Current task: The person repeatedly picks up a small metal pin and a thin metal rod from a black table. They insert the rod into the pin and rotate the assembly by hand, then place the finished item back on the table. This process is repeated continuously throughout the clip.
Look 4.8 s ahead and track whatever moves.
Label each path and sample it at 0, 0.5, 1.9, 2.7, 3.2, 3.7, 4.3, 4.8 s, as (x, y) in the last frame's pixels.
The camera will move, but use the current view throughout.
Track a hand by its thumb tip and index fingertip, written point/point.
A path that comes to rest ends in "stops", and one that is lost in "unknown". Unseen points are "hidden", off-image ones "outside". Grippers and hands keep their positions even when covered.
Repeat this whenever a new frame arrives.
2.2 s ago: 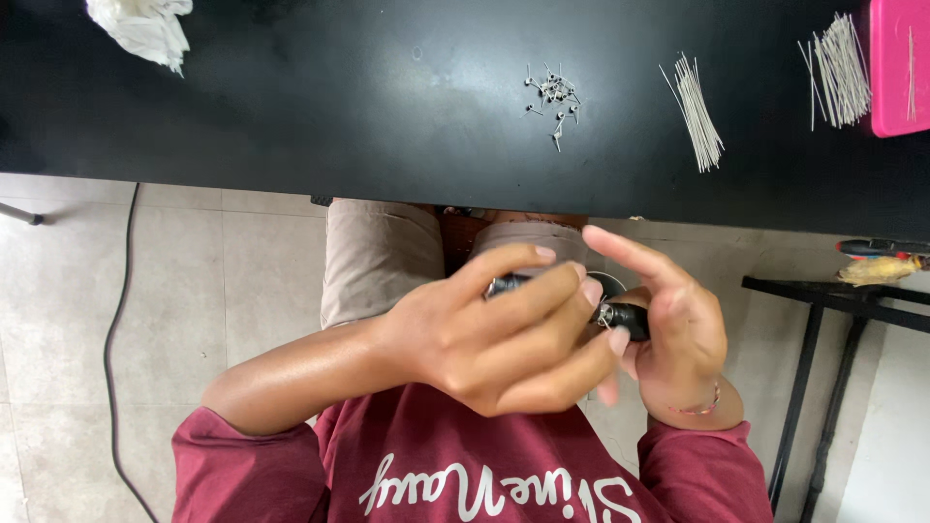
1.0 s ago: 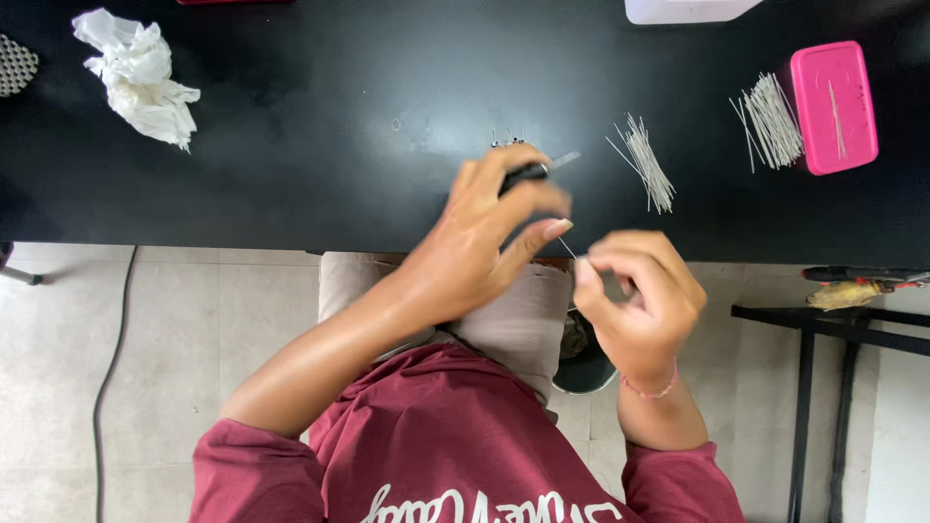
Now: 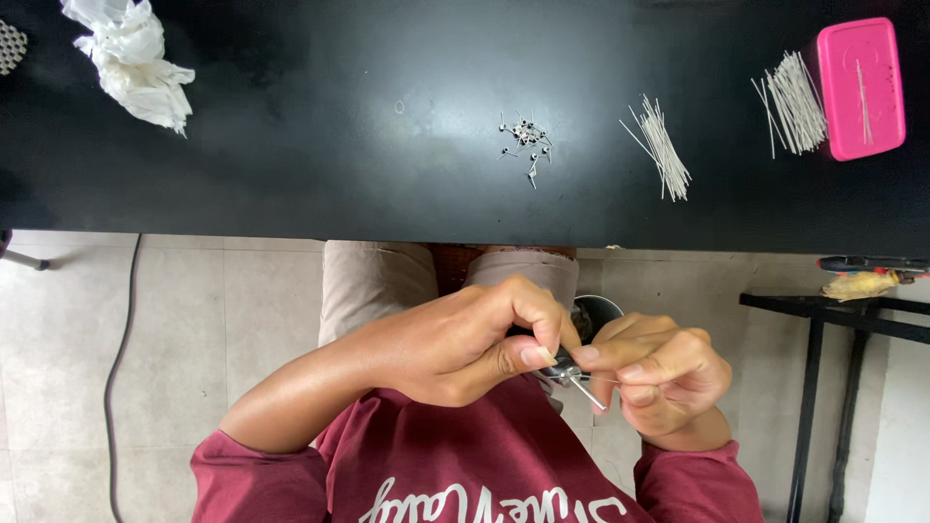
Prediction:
black-handled tool with metal pin tip: (552, 360) (549, 333) (521, 291) (517, 284) (515, 280) (510, 284) (512, 294) (517, 293)
short black winding handle: hidden hidden (590, 308) (581, 306) (598, 328) (588, 316) (589, 339) (598, 332)
thin metal rod: (599, 379) hidden (574, 353) (607, 340) hidden hidden hidden (575, 349)
left hand: (546, 351)/(545, 346) (548, 352)/(591, 334) (562, 299)/(565, 286) (519, 272)/(540, 290) (553, 283)/(553, 301) (532, 277)/(550, 287) (534, 284)/(552, 307) (558, 294)/(561, 303)
right hand: (635, 387)/(626, 376) (646, 307)/(641, 312) (585, 259)/(586, 323) (569, 318)/(589, 304) (613, 321)/(591, 275) (571, 334)/(580, 280) (603, 327)/(587, 278) (613, 351)/(577, 261)

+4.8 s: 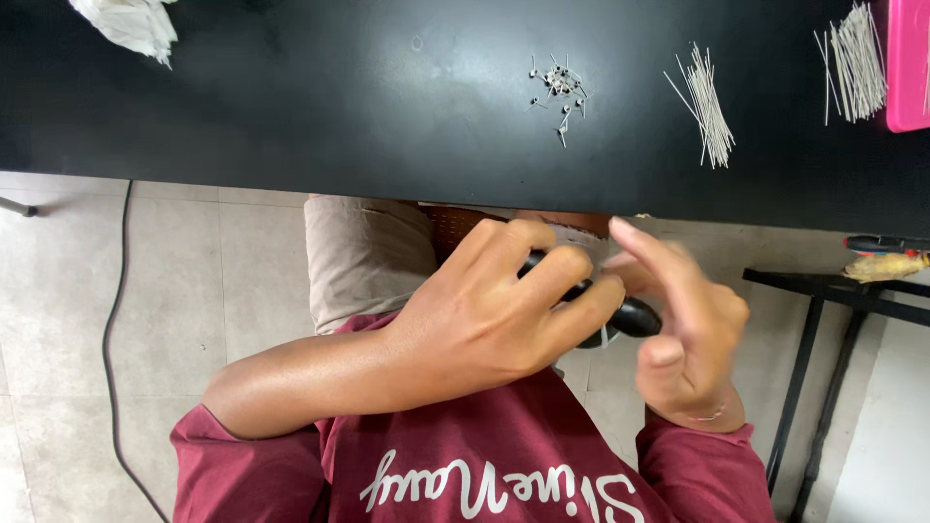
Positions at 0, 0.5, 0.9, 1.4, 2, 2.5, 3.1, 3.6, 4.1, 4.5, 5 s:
black-handled tool with metal pin tip: (543, 269) (540, 265) (533, 262) (535, 252) (539, 262) hidden hidden (594, 148) (565, 230) (588, 351) (584, 333)
short black winding handle: (631, 317) (617, 314) (620, 309) (609, 292) (625, 306) (643, 312) (732, 159) (706, 264) (684, 298) (666, 324) (644, 357)
thin metal rod: (604, 334) (610, 272) hidden hidden hidden hidden hidden hidden hidden hidden hidden
thin metal rod: hidden hidden hidden hidden hidden hidden hidden (639, 224) (628, 262) (637, 359) (627, 357)
left hand: (591, 273)/(593, 282) (609, 288)/(564, 311) (561, 259)/(583, 272) (546, 248)/(574, 262) (574, 259)/(588, 273) (602, 343)/(622, 289) (562, 144)/(510, 78) (609, 201)/(614, 193) (584, 268)/(593, 237) (578, 333)/(582, 325) (585, 345)/(597, 339)
right hand: (652, 340)/(609, 234) (652, 287)/(642, 231) (611, 302)/(606, 253) (592, 303)/(618, 300) (611, 320)/(602, 254) (640, 313)/(650, 230) (717, 127)/(724, 130) (661, 228)/(667, 237) (675, 300)/(672, 290) (686, 359)/(682, 349) (658, 364)/(654, 358)

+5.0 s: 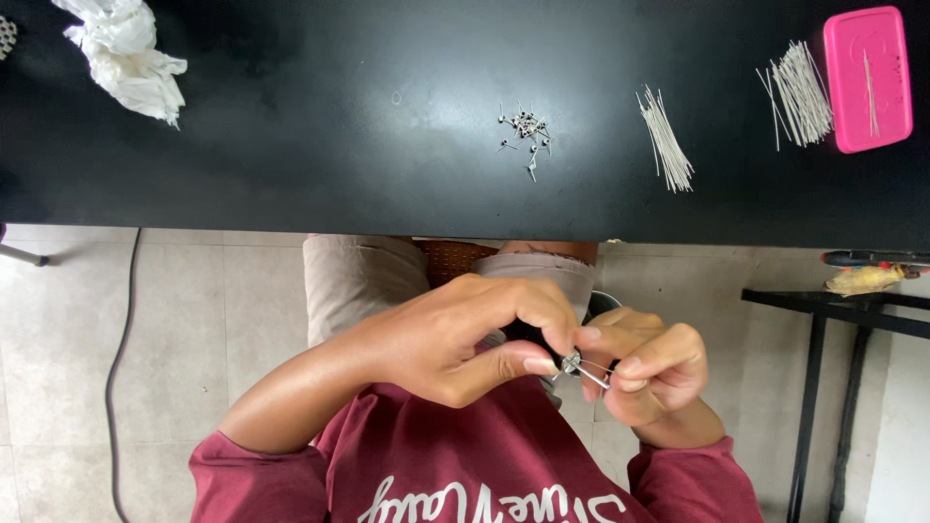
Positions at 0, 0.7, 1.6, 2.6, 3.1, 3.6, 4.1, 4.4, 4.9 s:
black-handled tool with metal pin tip: (546, 344) (538, 294) (510, 317) (513, 271) (515, 248) (507, 242) (515, 259) (513, 260) (507, 250)
short black winding handle: (615, 368) (628, 298) (570, 322) (590, 278) (608, 292) (589, 280) (600, 309) (594, 307) (586, 290)
thin metal rod: (593, 366) (583, 244) (531, 304) hidden hidden hidden (587, 334) stops
left hand: (547, 354)/(559, 349) (554, 311)/(566, 284) (522, 308)/(543, 302) (530, 240)/(544, 256) (544, 240)/(566, 251) (525, 235)/(564, 239) (542, 244)/(554, 271) (553, 253)/(563, 262) (538, 254)/(523, 284)
right hand: (628, 374)/(623, 368) (643, 307)/(644, 279) (564, 303)/(597, 305) (588, 290)/(609, 265) (594, 301)/(587, 243) (569, 286)/(585, 281) (614, 288)/(595, 247) (600, 304)/(576, 234) (580, 291)/(596, 244)

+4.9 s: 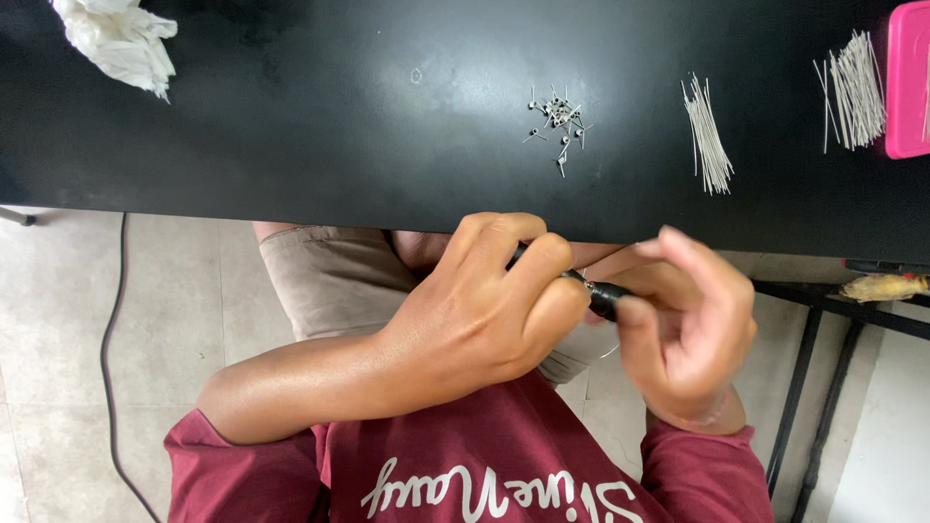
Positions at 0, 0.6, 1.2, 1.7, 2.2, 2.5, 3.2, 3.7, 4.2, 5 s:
black-handled tool with metal pin tip: (535, 261) (535, 272) (531, 265) (535, 271) (540, 234) (542, 217) (563, 135) (562, 144) (571, 192) (575, 357)
short black winding handle: (610, 301) (614, 321) (610, 304) (628, 312) (641, 307) (715, 195) (723, 192) (721, 182) (679, 300) hidden
thin metal rod: (609, 350) (608, 353) (608, 353) (607, 327) (607, 302) hidden hidden hidden hidden hidden
thin metal rod: hidden hidden hidden hidden hidden hidden hidden hidden (639, 276) (609, 367)
left hand: (568, 269)/(550, 299) (591, 278)/(589, 281) (586, 288)/(559, 296) (573, 266)/(605, 271) (603, 345)/(614, 286) (544, 248)/(540, 216) (582, 170)/(580, 129) (594, 195)/(606, 159) (589, 245)/(600, 247) (565, 337)/(566, 332)
right hand: (605, 302)/(623, 252) (619, 319)/(599, 233) (620, 299)/(661, 233) (612, 320)/(612, 254) (637, 313)/(637, 237) (700, 206)/(699, 191) (717, 131)/(710, 145) (712, 124)/(707, 136) (644, 281)/(641, 271) (652, 376)/(654, 361)

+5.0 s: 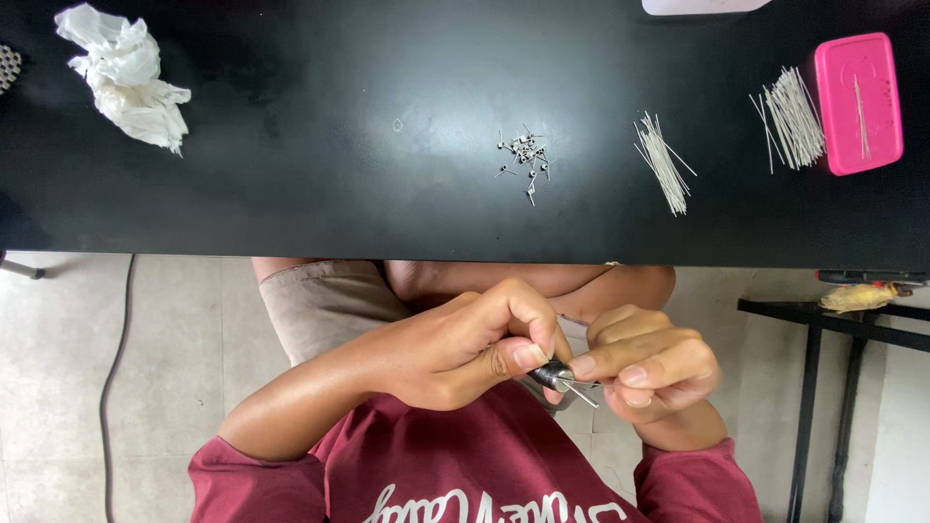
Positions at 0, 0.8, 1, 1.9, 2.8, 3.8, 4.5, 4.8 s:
black-handled tool with metal pin tip: (548, 370) (556, 343) (546, 306) (534, 316) (534, 305) (519, 301) stops
short black winding handle: hidden hidden (630, 276) (603, 327) (596, 330) (595, 340) (598, 348) (593, 348)
thin metal rod: (589, 384) (593, 326) (594, 257) (580, 268) hidden (590, 366) (583, 373) (582, 373)
left hand: (537, 351)/(540, 349) (552, 357)/(596, 344) (547, 318)/(580, 292) (555, 326)/(578, 311) (550, 299)/(595, 274) (554, 294)/(563, 309) (547, 296)/(559, 320) (558, 301)/(566, 313)
right hand: (631, 391)/(629, 375) (637, 316)/(633, 329) (645, 289)/(642, 267) (593, 331)/(610, 308) (578, 349)/(600, 317) (615, 344)/(569, 276) (611, 344)/(589, 293) (606, 342)/(577, 274)

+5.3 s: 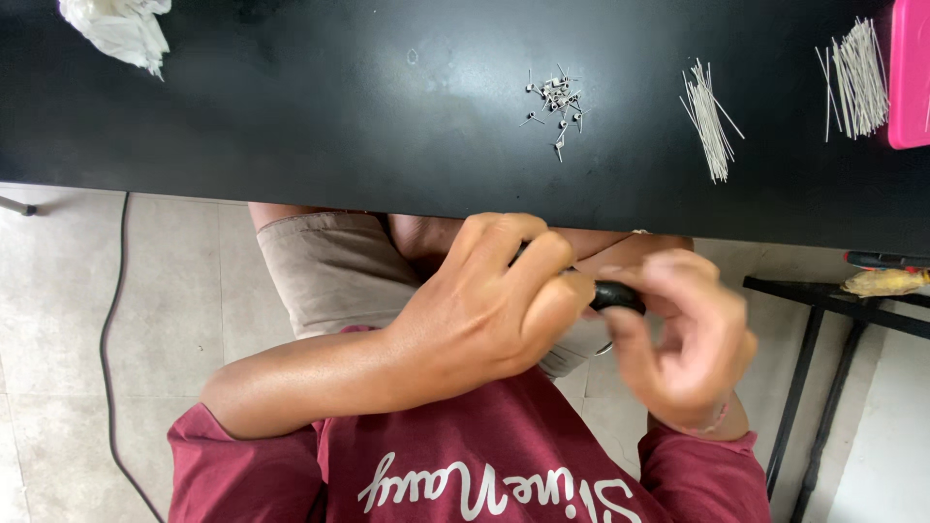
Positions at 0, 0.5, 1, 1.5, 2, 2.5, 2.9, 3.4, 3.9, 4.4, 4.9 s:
black-handled tool with metal pin tip: (529, 256) (539, 268) (538, 261) (540, 267) (525, 285) (537, 145) (536, 116) (541, 144) (589, 181) (589, 346) (586, 329)
short black winding handle: (618, 298) (627, 315) (614, 301) (626, 318) (637, 322) (701, 225) (740, 165) (737, 178) hidden hidden hidden
thin metal rod: (603, 349) (595, 328) (588, 307) (606, 343) (614, 317) hidden hidden hidden hidden hidden hidden
thin metal rod: hidden hidden hidden hidden hidden hidden hidden hidden (650, 266) (632, 356) (636, 354)
left hand: (571, 267)/(566, 284) (570, 262)/(587, 278) (556, 251)/(613, 242) (567, 259)/(578, 286) (626, 368)/(628, 335) (547, 181)/(528, 139) (565, 134)/(521, 110) (564, 162)/(534, 148) (599, 236)/(614, 222) (576, 332)/(576, 323) (592, 348)/(612, 333)
right hand: (602, 315)/(634, 294) (609, 318)/(612, 261) (594, 312)/(618, 310) (626, 313)/(609, 258) (685, 288)/(594, 235) (705, 156)/(705, 135) (742, 124)/(736, 138) (746, 119)/(736, 131) (670, 278)/(659, 267) (688, 360)/(670, 346) (663, 363)/(659, 351)

